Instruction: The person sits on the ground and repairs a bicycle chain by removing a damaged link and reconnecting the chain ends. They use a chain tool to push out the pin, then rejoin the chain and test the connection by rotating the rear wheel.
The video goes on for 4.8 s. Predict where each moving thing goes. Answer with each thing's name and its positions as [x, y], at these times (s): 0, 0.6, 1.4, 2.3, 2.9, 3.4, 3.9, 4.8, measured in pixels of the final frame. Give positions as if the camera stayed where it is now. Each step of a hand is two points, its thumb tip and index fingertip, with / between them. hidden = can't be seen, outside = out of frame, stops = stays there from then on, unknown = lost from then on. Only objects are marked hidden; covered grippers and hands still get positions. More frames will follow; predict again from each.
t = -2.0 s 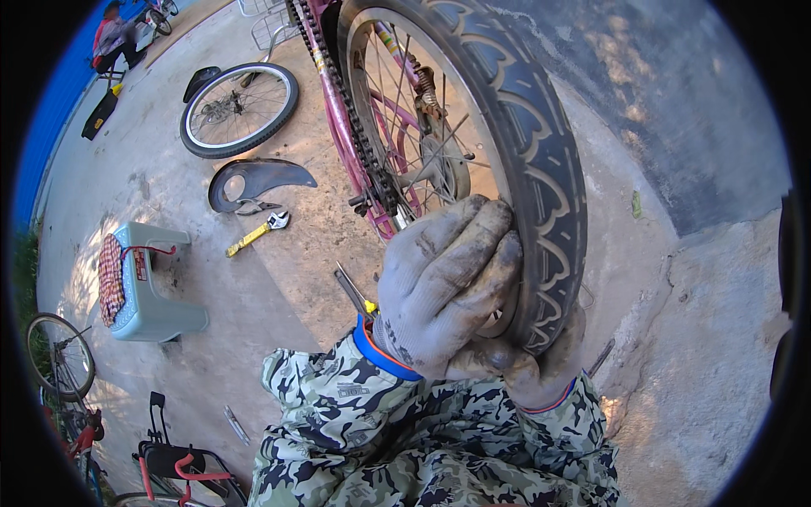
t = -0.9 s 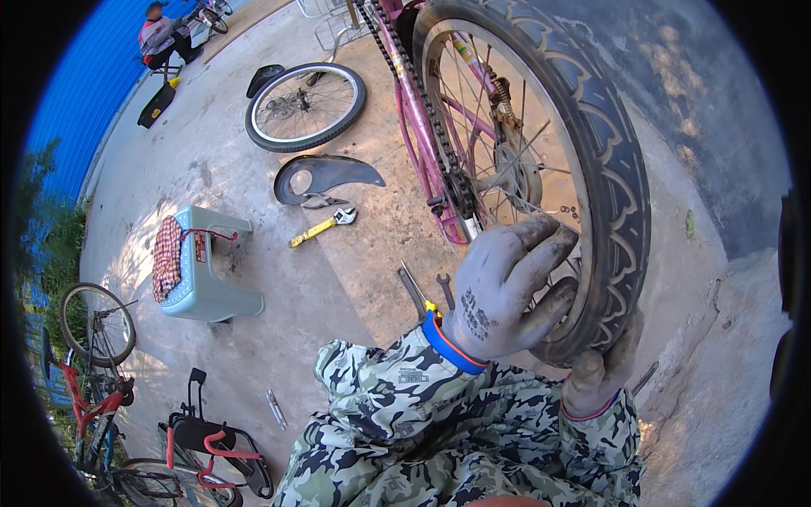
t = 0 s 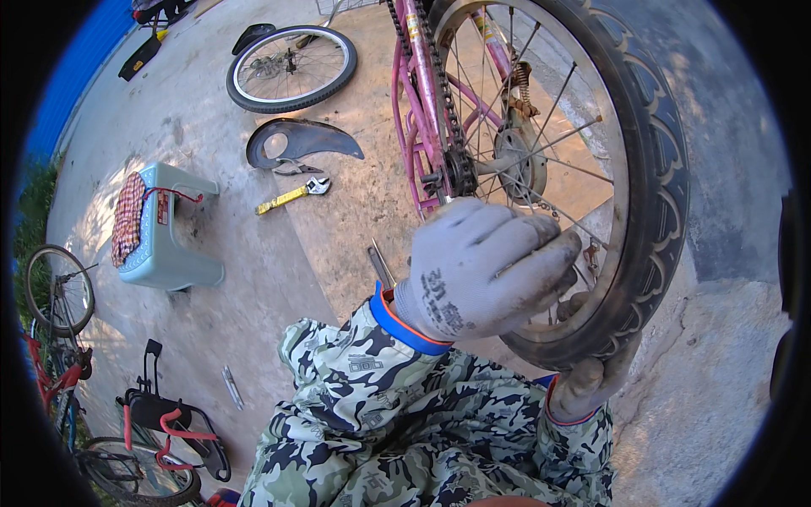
bicycle rear wheel with patterned black tire: [551, 158] [565, 176] [573, 195] [581, 214] [582, 218] [584, 218] [586, 217] [583, 210]
left hand: [549, 274]/[568, 241] [417, 154]/[405, 161] [427, 191]/[424, 169] [432, 189]/[430, 185] [452, 197]/[440, 192] [454, 205]/[439, 192] [435, 190]/[430, 171] [437, 197]/[446, 194]
right hand: [593, 375]/[617, 288] [588, 372]/[628, 296] [597, 377]/[630, 300] [598, 380]/[633, 291] [605, 375]/[631, 294] [602, 380]/[638, 285] [616, 387]/[617, 291] [613, 379]/[589, 309]

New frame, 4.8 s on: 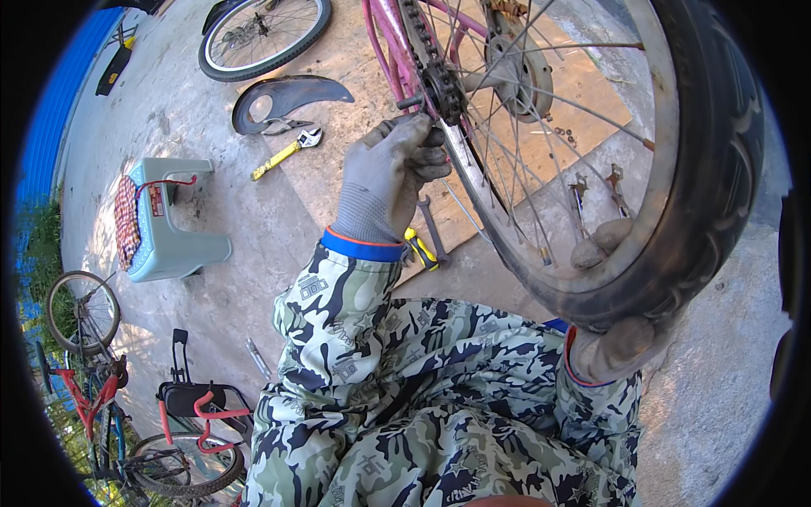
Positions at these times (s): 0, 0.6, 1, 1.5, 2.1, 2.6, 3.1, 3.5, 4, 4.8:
bicycle rear wheel with patterned black tire: [583, 108] [575, 109] [522, 100] [508, 104] [530, 106] [530, 106] [530, 106] [530, 106] [530, 106] [535, 113]
small metal eye-bolt chain tensioner: hidden [424, 120] [428, 115] [430, 115] [436, 112] stops
left hand: [415, 124]/[428, 120] [408, 125]/[430, 119] [424, 119]/[422, 112] [429, 119]/[425, 107] [427, 123]/[425, 105] [428, 124]/[430, 109] [429, 123]/[431, 104] [434, 124]/[429, 106] [430, 124]/[424, 109] [438, 132]/[431, 119]
right hand: [641, 345]/[609, 245] [650, 347]/[628, 235] [665, 347]/[646, 228] [682, 360]/[666, 232] [620, 227]/[567, 216] [566, 222]/[526, 230] [561, 223]/[520, 232] [564, 225]/[522, 232] [635, 245]/[600, 215] [591, 285]/[622, 233]

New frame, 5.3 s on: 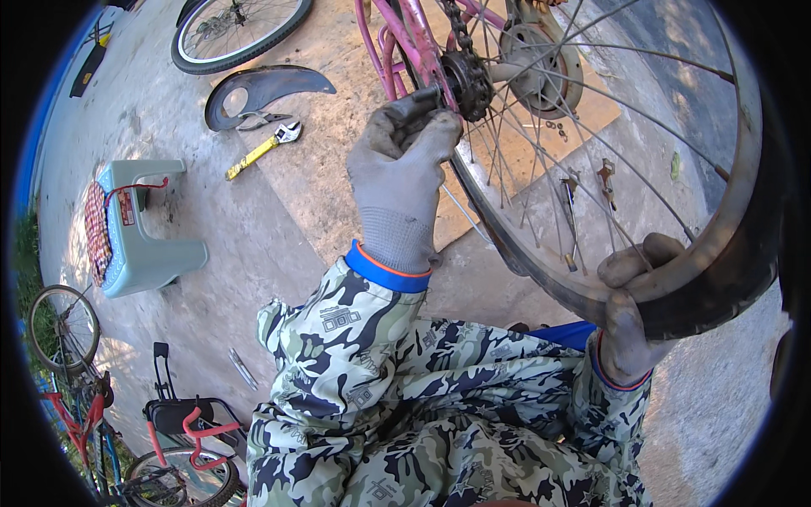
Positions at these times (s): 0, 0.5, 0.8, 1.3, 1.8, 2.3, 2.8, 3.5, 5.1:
bicycle rear wheel with patterned black tire: [583, 112] [587, 114] [583, 115] [584, 117] [587, 116] [592, 108] [593, 105] [617, 113] [614, 124]
left hand: [450, 115]/[431, 101] [423, 113]/[427, 101] [416, 121]/[424, 100] [408, 128]/[426, 104] [417, 110]/[435, 102] [438, 113]/[429, 112] [448, 113]/[441, 119] [445, 115]/[440, 118] [419, 113]/[413, 113]
right hand: [607, 302]/[626, 267] [613, 303]/[633, 259] [611, 305]/[640, 248] [613, 303]/[640, 246] [614, 303]/[629, 270] [618, 299]/[627, 275] [621, 297]/[627, 282] [613, 310]/[648, 237] [583, 307]/[642, 232]

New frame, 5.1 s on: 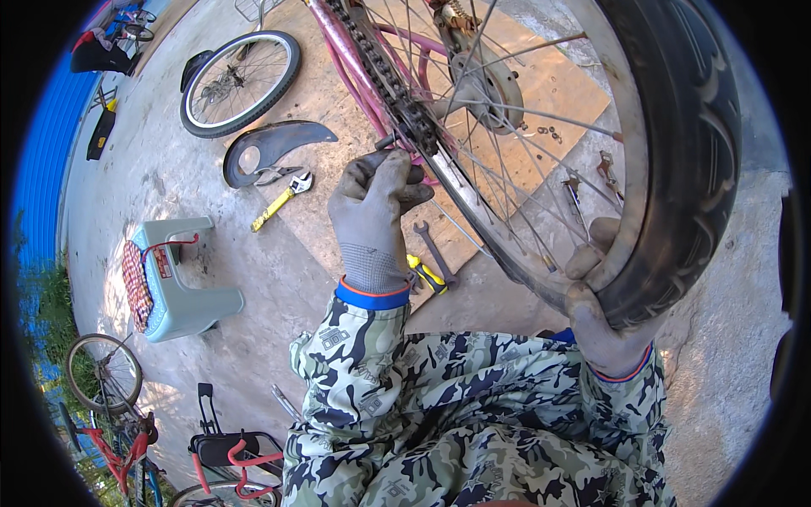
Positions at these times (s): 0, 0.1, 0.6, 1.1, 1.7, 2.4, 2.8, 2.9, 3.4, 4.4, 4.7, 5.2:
bicycle rear wheel with patterned black tire: [551, 127] [552, 127] [552, 130] [541, 128] [525, 128] [553, 141] [557, 141] [560, 142] [556, 124] [527, 109] stops
small metal eye-bolt chain tensioner: hidden [400, 153] hidden hidden hidden hidden [396, 150] [395, 149] [399, 147] [407, 148] [399, 149] [364, 176]
left hand: [394, 158]/[393, 156] [393, 161]/[392, 151] [385, 155]/[384, 143] [382, 151]/[381, 143] [370, 162]/[371, 148] [375, 168]/[378, 151] [389, 156]/[387, 153] [390, 156]/[390, 156] [402, 159]/[396, 153] [412, 161]/[403, 151] [403, 163]/[388, 149] [384, 200]/[354, 175]
right hand: [567, 305]/[614, 220] [568, 305]/[613, 222] [572, 305]/[606, 228] [562, 301]/[590, 240] [536, 321]/[585, 233] [548, 309]/[607, 230] [559, 301]/[612, 229] [568, 303]/[603, 231] [571, 305]/[614, 226] [585, 290]/[627, 209] [581, 291]/[618, 214] [588, 297]/[648, 204]

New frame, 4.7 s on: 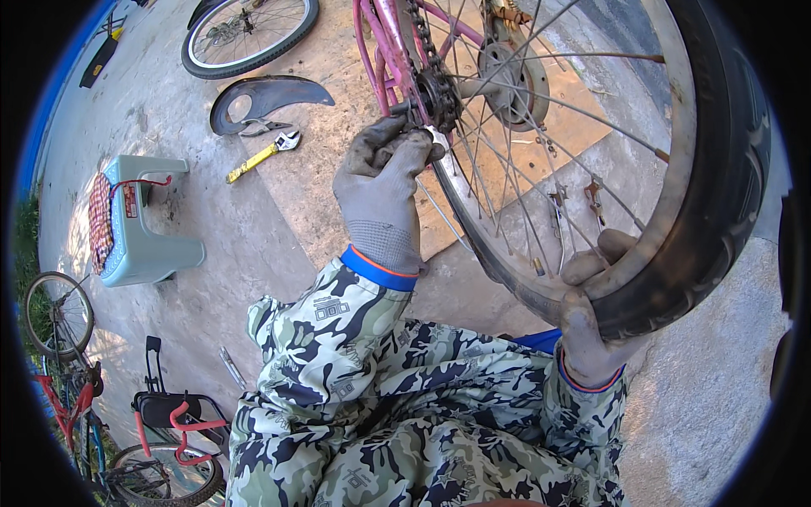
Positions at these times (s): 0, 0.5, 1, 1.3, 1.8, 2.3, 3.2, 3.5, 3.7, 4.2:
bicycle rear wheel with patterned black tire: [570, 120] [568, 121] [571, 179] stops
small metal eye-bolt chain tensioner: [412, 123] [379, 139] [475, 300] [473, 316] [471, 315] [470, 336] [470, 333] [472, 324] [468, 324] [468, 333]
left hand: [413, 137]/[399, 121] [396, 168]/[367, 136] [439, 343]/[467, 274] [466, 363]/[463, 291] [446, 352]/[478, 309] [471, 364]/[464, 290] [469, 350]/[474, 310] [467, 333]/[468, 301] [468, 338]/[467, 302] [471, 337]/[470, 308]
right hand: [571, 299]/[616, 235] [580, 306]/[648, 232] [506, 397]/[531, 388] [485, 359]/[512, 333] [478, 350]/[497, 326] [466, 367]/[495, 332] [505, 313]/[477, 354] [500, 319]/[482, 335] [502, 323]/[482, 329] [502, 328]/[470, 328]

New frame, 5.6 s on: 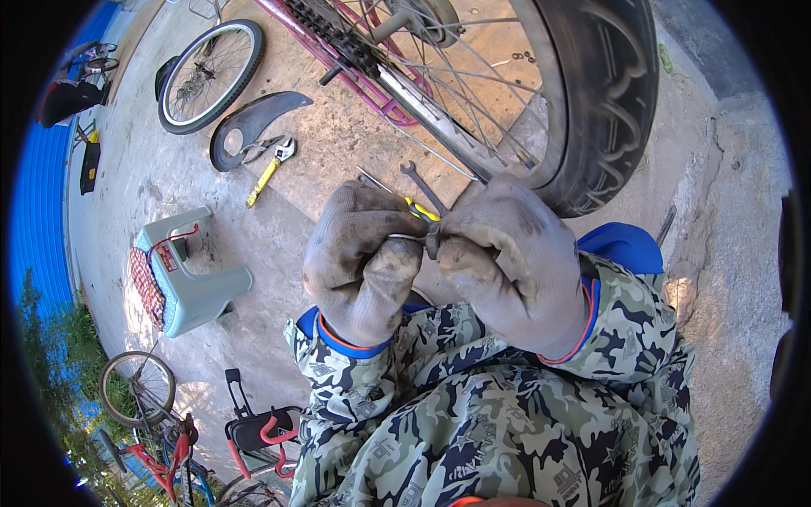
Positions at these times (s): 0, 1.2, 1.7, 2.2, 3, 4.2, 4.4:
small metal eye-bolt chain tensioner: [422, 240] [433, 276] [418, 245] [434, 276] [428, 280] [411, 249] [407, 252]
left hand: [420, 252]/[411, 224] [442, 284]/[430, 250] [397, 252]/[405, 240] [443, 287]/[426, 247] [427, 290]/[422, 253] [391, 259]/[395, 240] [373, 241]/[387, 234]
right hand: [447, 264]/[454, 236] [467, 231]/[466, 305] [425, 280]/[448, 235] [456, 252]/[451, 301] [445, 261]/[439, 308] [429, 273]/[433, 246] [426, 274]/[435, 241]

